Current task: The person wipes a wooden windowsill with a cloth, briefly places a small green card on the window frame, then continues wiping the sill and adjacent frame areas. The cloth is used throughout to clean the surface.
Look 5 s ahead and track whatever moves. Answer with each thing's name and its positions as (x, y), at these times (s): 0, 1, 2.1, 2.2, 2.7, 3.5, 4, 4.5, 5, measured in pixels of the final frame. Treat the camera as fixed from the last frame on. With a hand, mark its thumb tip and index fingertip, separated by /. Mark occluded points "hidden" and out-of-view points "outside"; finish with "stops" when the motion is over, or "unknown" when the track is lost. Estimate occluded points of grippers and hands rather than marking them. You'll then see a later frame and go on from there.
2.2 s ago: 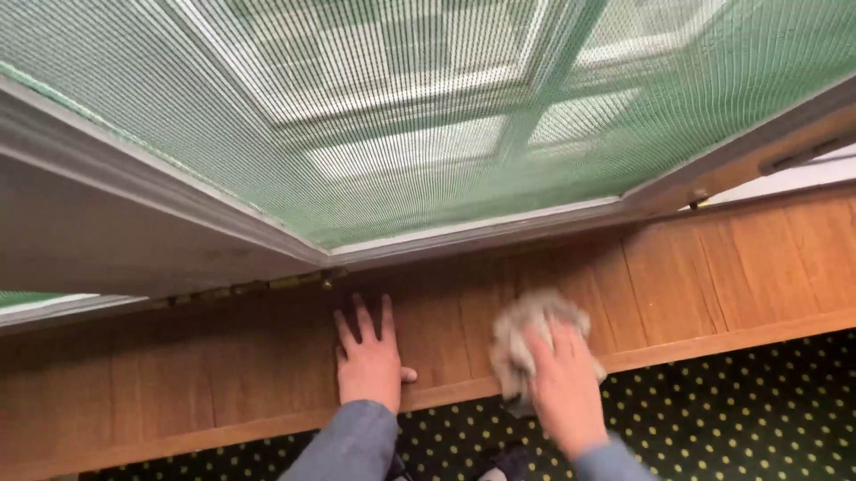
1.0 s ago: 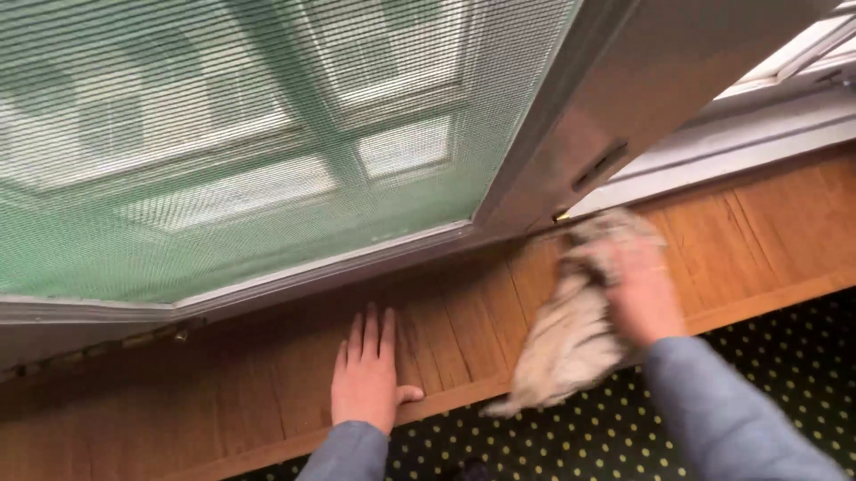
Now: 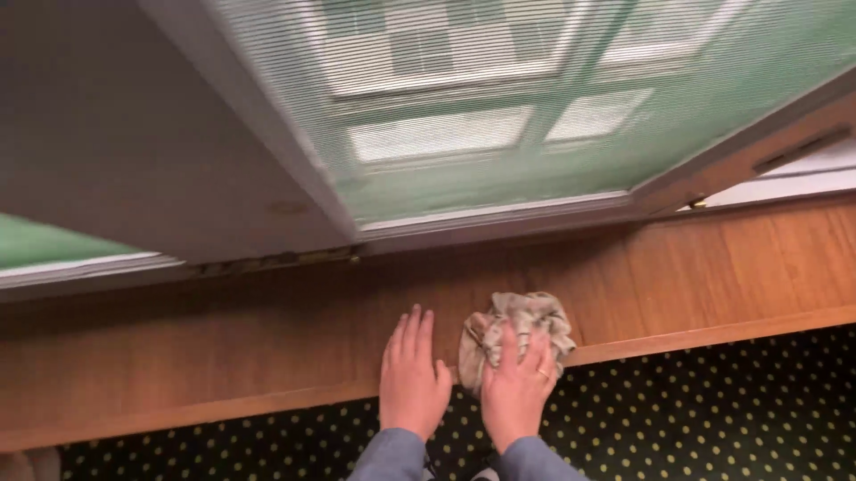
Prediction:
beige and pale green cloth: (516, 339) (499, 355) (596, 284) (599, 284) (394, 315) (750, 249) (806, 273) (765, 260) (811, 244)
left hand: (438, 364)/(430, 315) (457, 344)/(482, 345) (490, 323)/(486, 301) (482, 321)/(477, 299) (471, 287)/(476, 263) (627, 313)/(618, 245) (609, 325)/(599, 248) (593, 337)/(598, 250) (580, 343)/(596, 251)
right hand: (487, 365)/(507, 324) (519, 383)/(523, 325) (608, 285)/(625, 244) (557, 285)/(589, 251) (445, 316)/(442, 314) (744, 258)/(736, 236) (786, 267)/(804, 260) (763, 270)/(763, 244) (768, 234)/(801, 219)

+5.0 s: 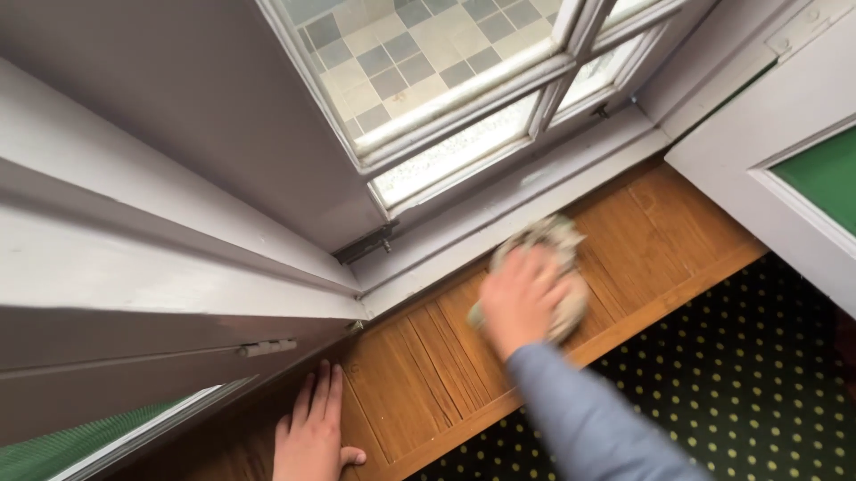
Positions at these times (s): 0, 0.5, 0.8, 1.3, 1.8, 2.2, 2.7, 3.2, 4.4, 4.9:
beige and pale green cloth: (538, 278) (483, 306) (635, 243) (374, 420) (609, 313) (358, 468) outside outside (674, 246) (406, 360)
left hand: (359, 466)/(334, 368) (360, 464)/(332, 370) (367, 462)/(302, 378) (340, 451)/(307, 379) outside/(269, 445) outside outside outside (381, 396)/(334, 375) (367, 408)/(335, 379)
right hand: (496, 282)/(522, 253) (493, 322)/(477, 306) (607, 250)/(618, 216) (360, 469)/(344, 427) (573, 324)/(591, 287) outside/(339, 450) outside/(270, 473) outside/(189, 466) (641, 255)/(652, 228) (425, 366)/(396, 352)

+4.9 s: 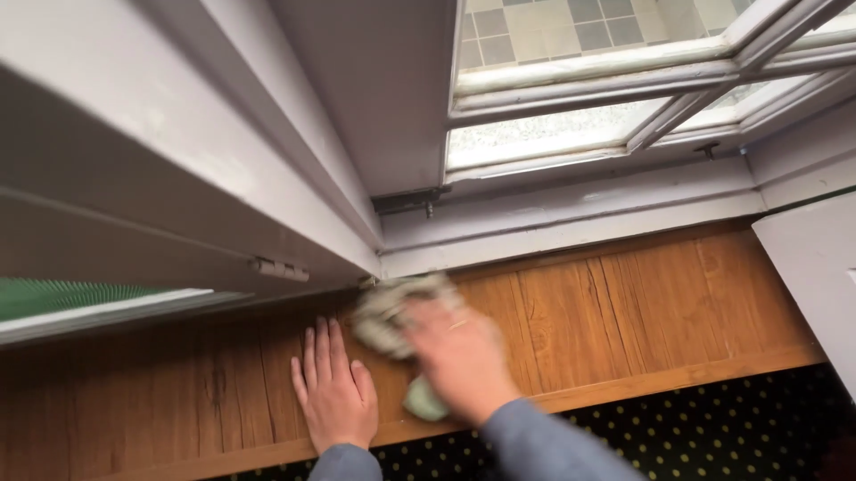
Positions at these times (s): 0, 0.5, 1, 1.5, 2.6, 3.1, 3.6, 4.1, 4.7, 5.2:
beige and pale green cloth: (412, 334) (716, 288) (408, 351) (736, 297) (718, 341) (720, 278) (539, 234) (603, 213) (613, 240) (501, 322)
left hand: (355, 367)/(333, 327) (360, 363)/(334, 324) (359, 367)/(336, 325) (361, 363)/(335, 323) (346, 367)/(339, 328) (379, 356)/(339, 325) (377, 353)/(336, 324) (374, 352)/(335, 322) (374, 355)/(333, 326) (357, 370)/(336, 330)
right hand: (428, 347)/(405, 323) (696, 286)/(713, 251) (407, 392)/(389, 356) (719, 313)/(729, 275) (688, 372)/(702, 330) (707, 269)/(728, 241) (533, 280)/(529, 235) (609, 232)/(596, 201) (583, 265)/(596, 234) (525, 342)/(509, 303)

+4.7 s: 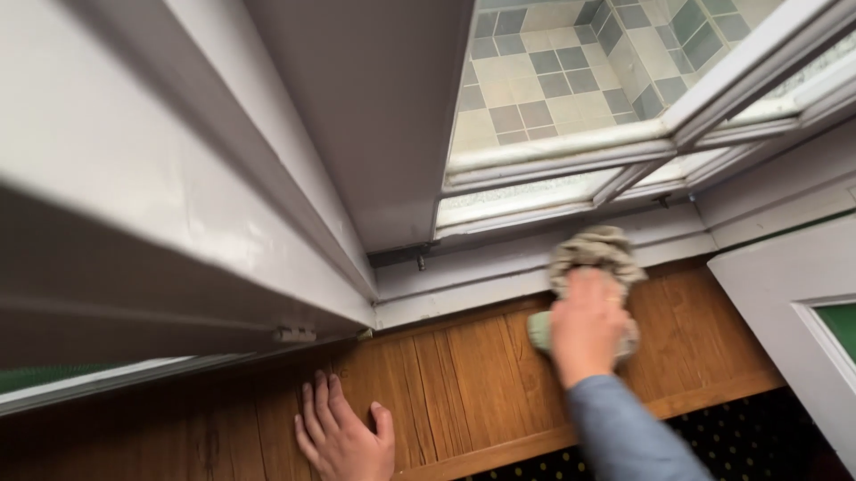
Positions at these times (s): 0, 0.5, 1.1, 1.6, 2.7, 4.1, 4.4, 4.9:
beige and pale green cloth: (591, 283) (494, 367) (365, 403) (410, 436) (440, 383) (723, 351) (722, 373) (555, 395)
left hand: (373, 408)/(331, 380) (356, 423)/(334, 383) (213, 477)/(178, 433) (202, 478)/(176, 433) (347, 438)/(314, 392) (478, 394)/(466, 343) stops
right hand: (566, 307)/(576, 278) (518, 386)/(501, 348) (351, 439)/(361, 386) (414, 467)/(408, 432) (446, 417)/(429, 384) (690, 326)/(730, 313) (692, 353)/(739, 348) (553, 429)/(561, 380)

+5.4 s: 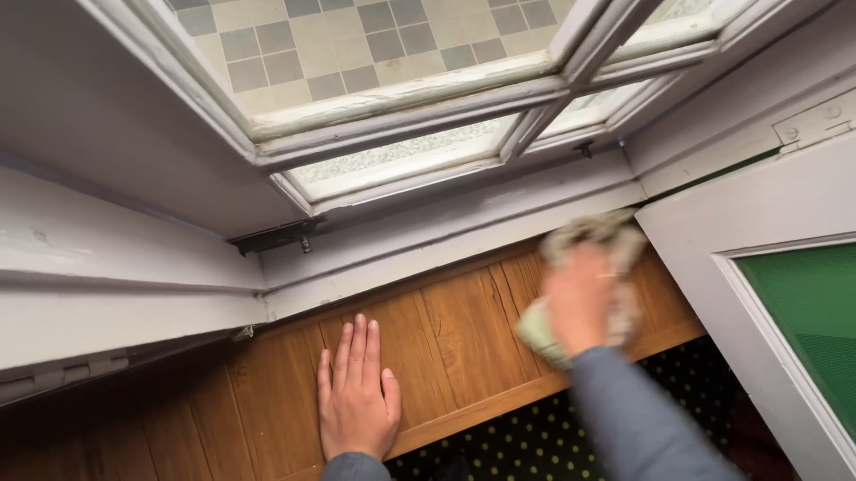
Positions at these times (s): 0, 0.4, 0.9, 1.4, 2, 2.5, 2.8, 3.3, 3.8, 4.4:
beige and pale green cloth: (586, 283) (437, 361) (628, 300) (432, 377) (444, 335) (382, 357) (608, 264) (276, 411) (537, 353) (368, 407)
left hand: (387, 374)/(373, 324) (381, 382)/(370, 332) (383, 376)/(372, 326) (364, 397)/(355, 347) (232, 435)/(209, 386) (193, 437)/(166, 398) (202, 432)/(164, 395) (201, 427)/(165, 394) (198, 432)/(167, 395) (193, 435)/(160, 398)
right hand: (577, 292)/(572, 278) (434, 403)/(414, 358) (612, 288)/(635, 263) (428, 417)/(412, 375) (414, 336)/(433, 304) (393, 364)/(374, 327) (602, 266)/(610, 249) (261, 441)/(264, 385) (518, 376)/(510, 333) (346, 444)/(352, 391)

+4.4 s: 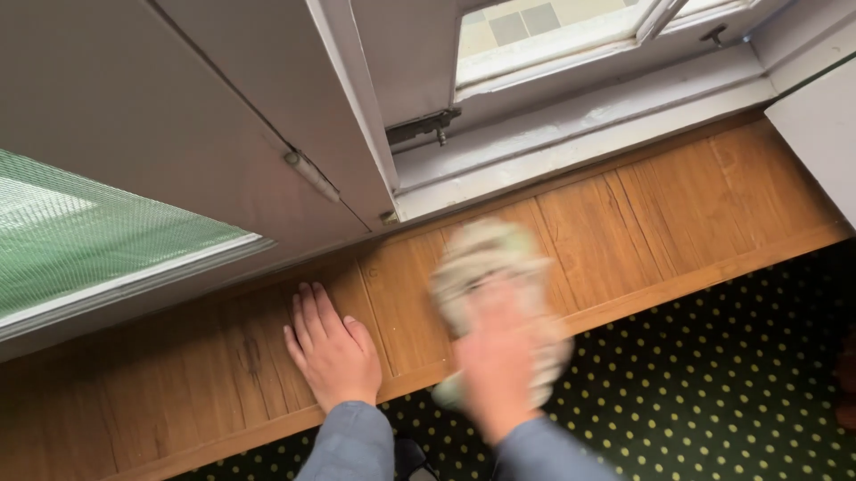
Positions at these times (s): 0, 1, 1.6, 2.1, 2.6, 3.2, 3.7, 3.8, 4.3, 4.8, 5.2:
beige and pale green cloth: (495, 305) (705, 185) (762, 211) (652, 257) (467, 302) (288, 381) (549, 263) (467, 270) (124, 447) (579, 301) (201, 437)
left hand: (345, 321)/(316, 287) (574, 243)/(550, 198) (571, 244)/(548, 198) (570, 273)/(557, 222) (430, 353)/(406, 308) (246, 431)/(197, 403) (161, 462)/(34, 458) (159, 466)/(24, 464) (164, 480)/(65, 453) outside/(31, 462) outside/(98, 441)
right hand: (474, 340)/(479, 290) (686, 190)/(698, 164) (763, 188)/(811, 181) (618, 268)/(663, 235) (438, 346)/(451, 294) (311, 411)/(273, 375) (538, 250)/(557, 238) (439, 272)/(455, 269) (134, 475)/(104, 441) (566, 293)/(578, 310) outside/(206, 434)

